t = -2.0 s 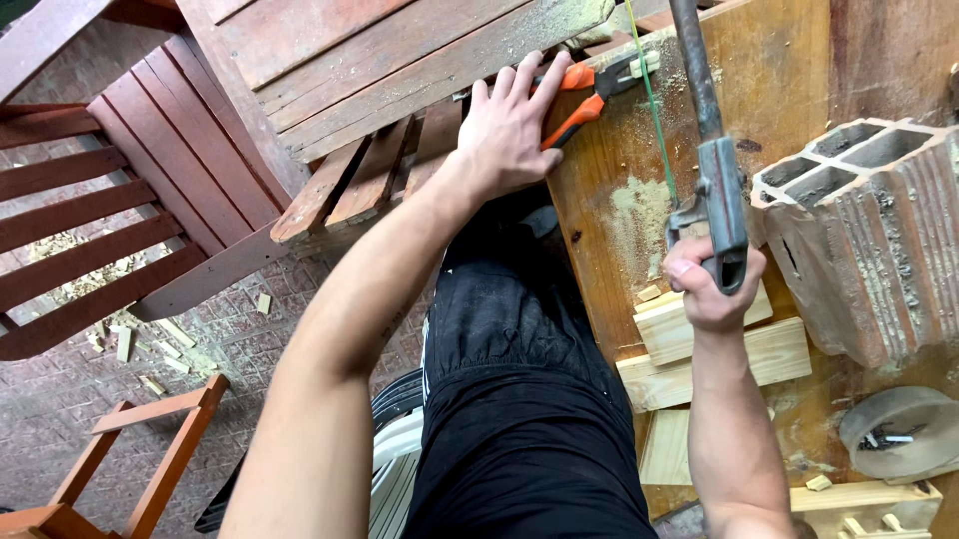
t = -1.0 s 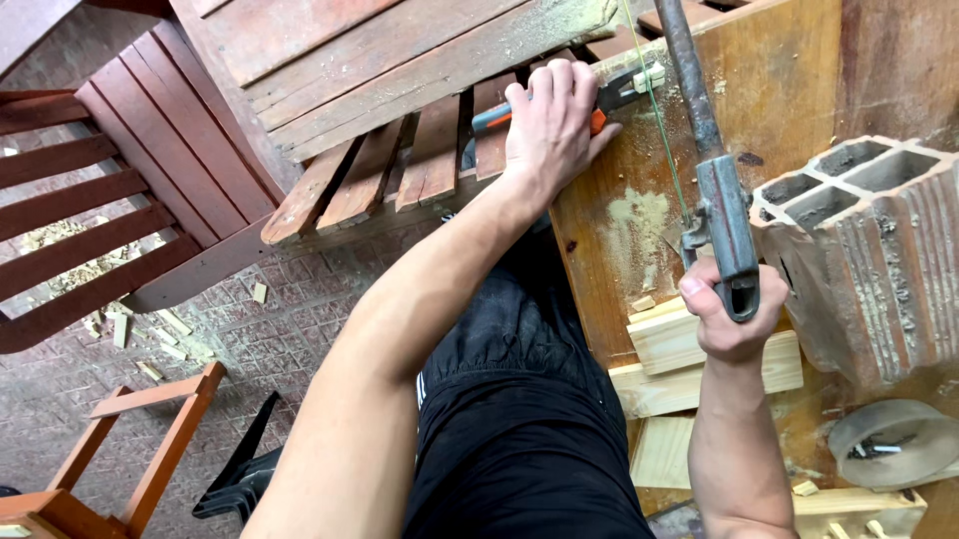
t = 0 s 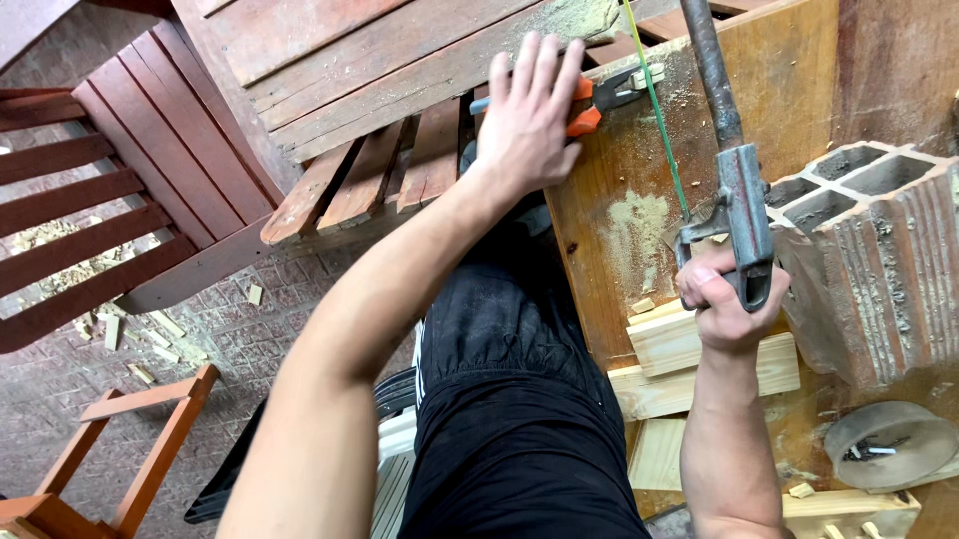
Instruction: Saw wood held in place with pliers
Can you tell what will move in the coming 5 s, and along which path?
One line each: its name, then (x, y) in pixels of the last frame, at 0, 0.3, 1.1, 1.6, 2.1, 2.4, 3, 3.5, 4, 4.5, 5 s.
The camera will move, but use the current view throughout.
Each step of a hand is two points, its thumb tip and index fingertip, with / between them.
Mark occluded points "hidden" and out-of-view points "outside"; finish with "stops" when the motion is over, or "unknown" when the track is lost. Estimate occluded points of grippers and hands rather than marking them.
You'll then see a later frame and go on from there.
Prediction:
hacksaw with yellow-green blade: (716, 132) (715, 132) (710, 124) (707, 107) (672, 65) (693, 114) (677, 84) (676, 73) (677, 84) (687, 103) (696, 114)
left hand: (580, 148)/(577, 43) (555, 177)/(552, 75) (559, 182)/(561, 75) (540, 158)/(549, 77) (543, 150)/(549, 76) (556, 164)/(549, 81) (558, 172)/(553, 87) (562, 177)/(565, 64) (561, 169)/(556, 73) (569, 173)/(552, 77) (560, 167)/(556, 76)
right hand: (700, 273)/(699, 280) (697, 278)/(694, 286) (693, 266)/(698, 282) (698, 247)/(701, 268) (649, 202)/(650, 241) (680, 266)/(672, 295) (662, 225)/(663, 251) (654, 209)/(654, 230) (660, 220)/(662, 246) (667, 250)/(665, 281) (676, 254)/(680, 286)

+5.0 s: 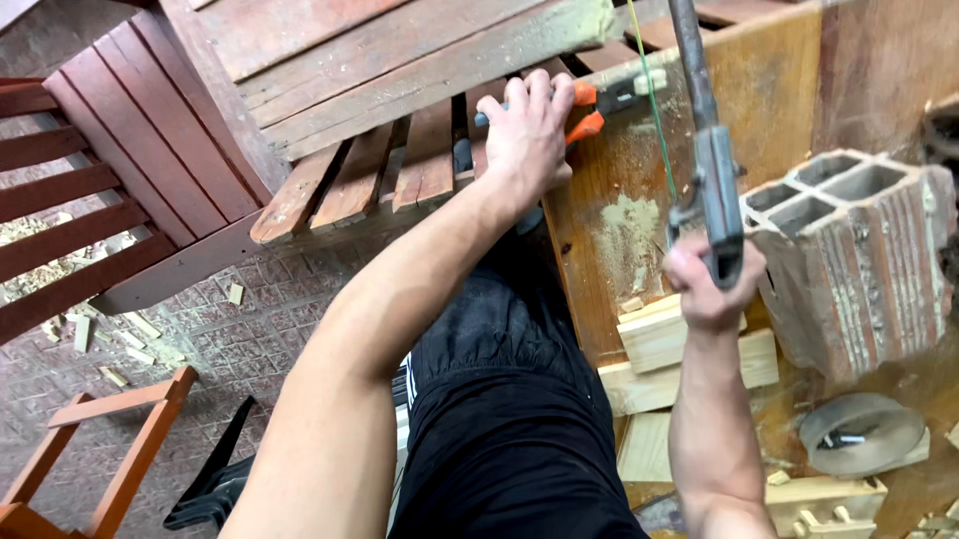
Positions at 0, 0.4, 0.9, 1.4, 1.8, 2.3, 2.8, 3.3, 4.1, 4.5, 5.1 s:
orange-handled pliers: (581, 109) (583, 113) (583, 107) (587, 109) (584, 105) (585, 103) (585, 104) (584, 105) (580, 95) (570, 139) (576, 189)
hacksaw with yellow-green blade: (698, 123) (687, 96) (703, 95) (711, 97) (710, 92) (694, 116) (697, 73) (693, 93) (754, 173) (716, 200) (668, 172)
small pale wood piece: (650, 82) (652, 87) (654, 80) (656, 85) (652, 72) (657, 68) (657, 70) (655, 74) (651, 62) (655, 159) (658, 229)
left hand: (560, 170)/(559, 80) (559, 171)/(564, 84) (564, 171)/(562, 82) (564, 169)/(566, 84) (561, 163)/(559, 83) (564, 152)/(561, 86) (562, 153)/(559, 87) (558, 151)/(559, 80) (546, 146)/(554, 79) (542, 128)/(560, 105) (531, 172)/(586, 152)
right hand: (676, 257)/(679, 287) (659, 227)/(667, 252) (675, 232)/(677, 256) (683, 233)/(680, 263) (680, 229)/(678, 250) (674, 240)/(684, 272) (663, 172)/(670, 195) (667, 223)/(685, 248) (738, 319)/(727, 333) (691, 351)/(701, 373) (637, 334)/(646, 318)

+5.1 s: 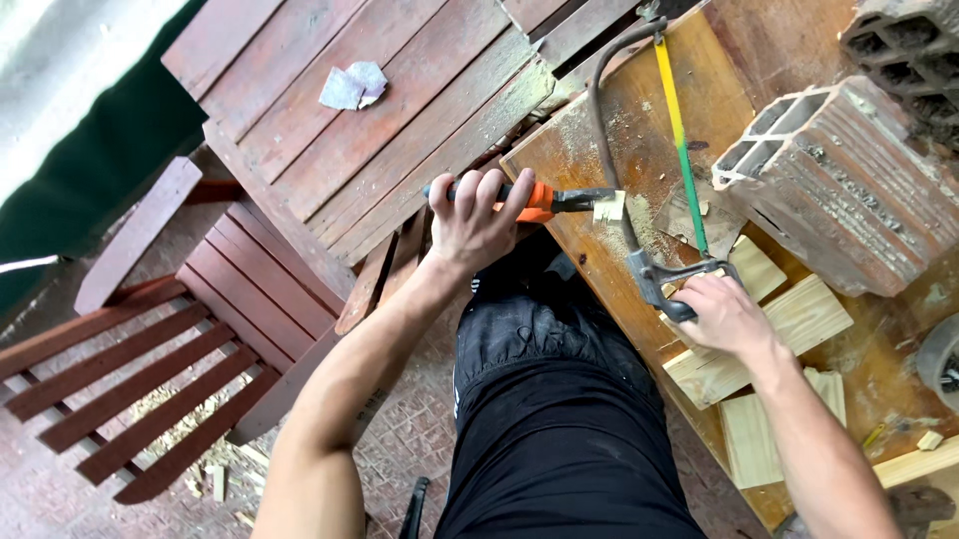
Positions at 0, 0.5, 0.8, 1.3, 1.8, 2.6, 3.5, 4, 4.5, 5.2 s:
orange-handled pliers: (536, 201) (560, 220) (557, 236) (515, 209) (515, 183) (517, 189) (514, 181) (518, 181) stops
hacksaw with yellow-green blade: (637, 172) (630, 142) (630, 142) (630, 142) (630, 142) (630, 142) (633, 164) (633, 172) (603, 174) (598, 182)
small pale wood piece: (608, 207) (637, 209) (634, 226) (578, 197) (569, 173) (572, 174) (567, 161) (566, 152) stops
left hand: (503, 201)/(529, 172) (534, 262)/(555, 193) (535, 281)/(554, 211) (509, 246)/(506, 189) (499, 224)/(513, 151) (484, 215)/(503, 168) (491, 213)/(496, 161) (499, 221)/(496, 170) (504, 215)/(497, 177) (531, 215)/(502, 176)
right hand: (678, 319)/(679, 302) (618, 232)/(630, 193) (632, 237)/(637, 211) (585, 205)/(579, 189) (580, 171)/(579, 160) (581, 176)/(581, 168) (676, 300)/(688, 289) (662, 328)/(672, 320) (650, 286)/(650, 292) (638, 289)/(644, 292)

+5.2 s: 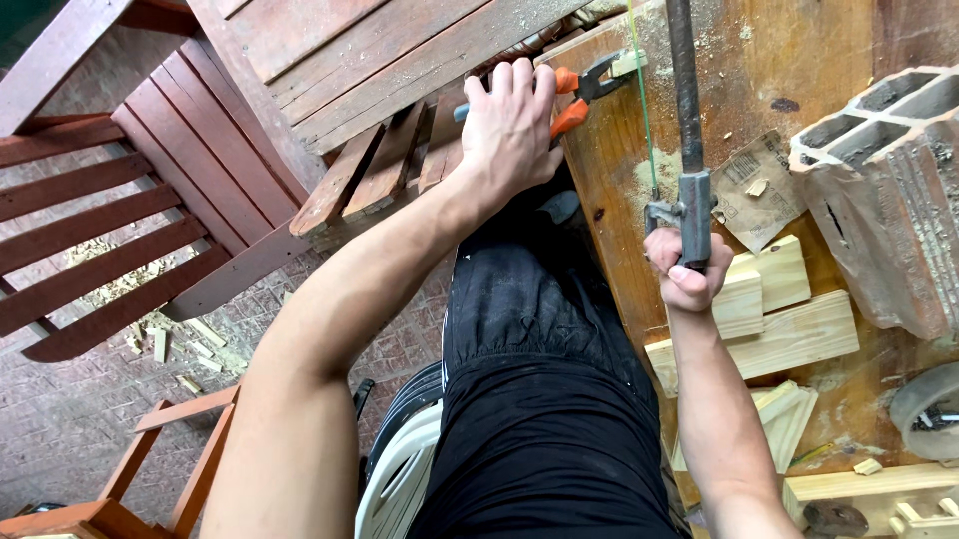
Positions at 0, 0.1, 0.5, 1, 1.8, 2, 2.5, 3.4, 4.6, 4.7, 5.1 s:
orange-handled pliers: (562, 97) (562, 97) (559, 95) (560, 95) (560, 96) (558, 91) (559, 90) (556, 84) (558, 80) (557, 81) (557, 66)
hacksaw with yellow-green blade: (683, 123) (684, 123) (679, 127) (681, 132) (689, 121) (686, 108) (680, 99) (674, 90) (652, 52) (659, 73) (675, 98)
small pale wood piece: (628, 63) (628, 63) (627, 66) (628, 63) (628, 66) (624, 54) (623, 53) (619, 44) (621, 37) (620, 39) (623, 24)
left hand: (561, 146)/(539, 84) (560, 148)/(537, 87) (557, 125)/(540, 82) (551, 128)/(538, 85) (551, 115)/(543, 85) (543, 107)/(537, 86) (540, 116)/(536, 84) (539, 109)/(532, 79) (542, 105)/(533, 79) (534, 110)/(532, 79) (536, 96)/(533, 63)
right hand: (670, 273)/(672, 275) (670, 272)/(671, 273) (670, 274)/(668, 277) (677, 283)/(679, 286) (683, 276)/(682, 282) (677, 260)/(674, 263) (674, 229)/(665, 239) (679, 243)/(679, 250) (670, 206)/(664, 222) (684, 235)/(688, 253) (693, 263)/(695, 273)

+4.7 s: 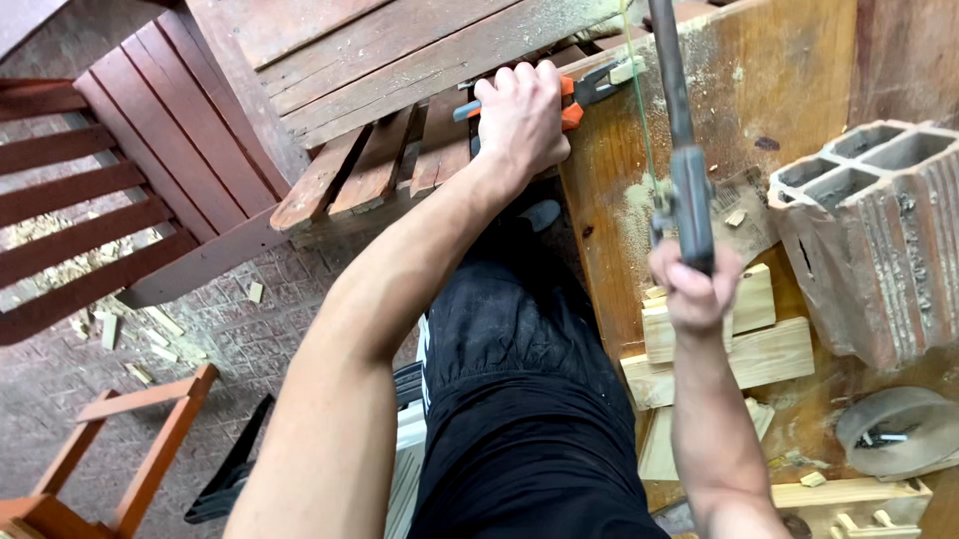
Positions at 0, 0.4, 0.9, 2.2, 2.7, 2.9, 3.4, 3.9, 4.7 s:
orange-handled pliers: (562, 102) (563, 88) (566, 98) (559, 78) (564, 115) stops
hacksaw with yellow-green blade: (674, 114) (684, 136) (687, 92) (702, 136) (703, 172) (680, 162) (684, 163) (681, 148) (679, 142)
small pale wood piece: (626, 70) (630, 57) (632, 71) (627, 41) (629, 90) stops
left hand: (537, 128)/(538, 97) (540, 114)/(540, 82) (549, 128)/(546, 89) (543, 107)/(540, 74) (547, 138)/(543, 110) (548, 136)/(543, 107) stops
right hand: (675, 266)/(677, 283) (681, 293)/(681, 302) (681, 229)/(678, 238) (706, 290)/(707, 295) (699, 328)/(696, 328) (687, 313)/(686, 313) (684, 315)/(681, 315) (678, 297)/(676, 303) (671, 285)/(674, 295)

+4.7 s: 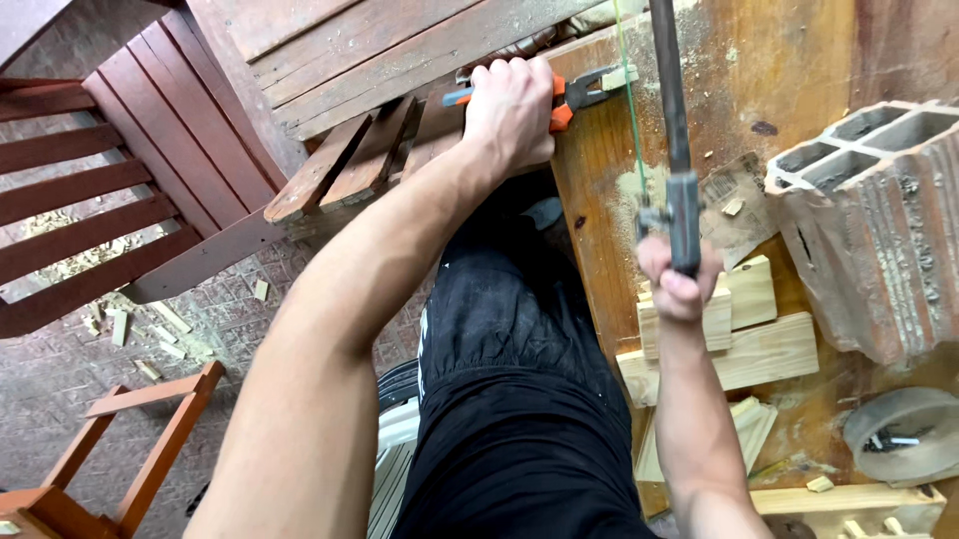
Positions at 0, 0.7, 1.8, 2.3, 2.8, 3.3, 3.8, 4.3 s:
orange-handled pliers: (553, 99) (549, 103) (552, 105) (551, 107) (550, 106) (554, 117) stops
hacksaw with yellow-green blade: (670, 123) (664, 117) (669, 150) (663, 102) (669, 155) (673, 168) (670, 184) (669, 162)
small pale wood piece: (619, 78) (615, 80) (617, 83) (615, 82) (615, 86) (619, 96) stops
left hand: (541, 124)/(531, 88) (534, 129)/(529, 91) (533, 125)/(526, 98) (531, 128)/(525, 101) (528, 129)/(528, 93) (536, 143)/(532, 109) stops
right hand: (664, 272)/(669, 283) (659, 282)/(657, 285) (667, 313)/(670, 318) (649, 254)/(641, 258) (665, 318)/(664, 320) (667, 336)/(668, 338) (663, 354)/(660, 354) (661, 325)/(658, 331)

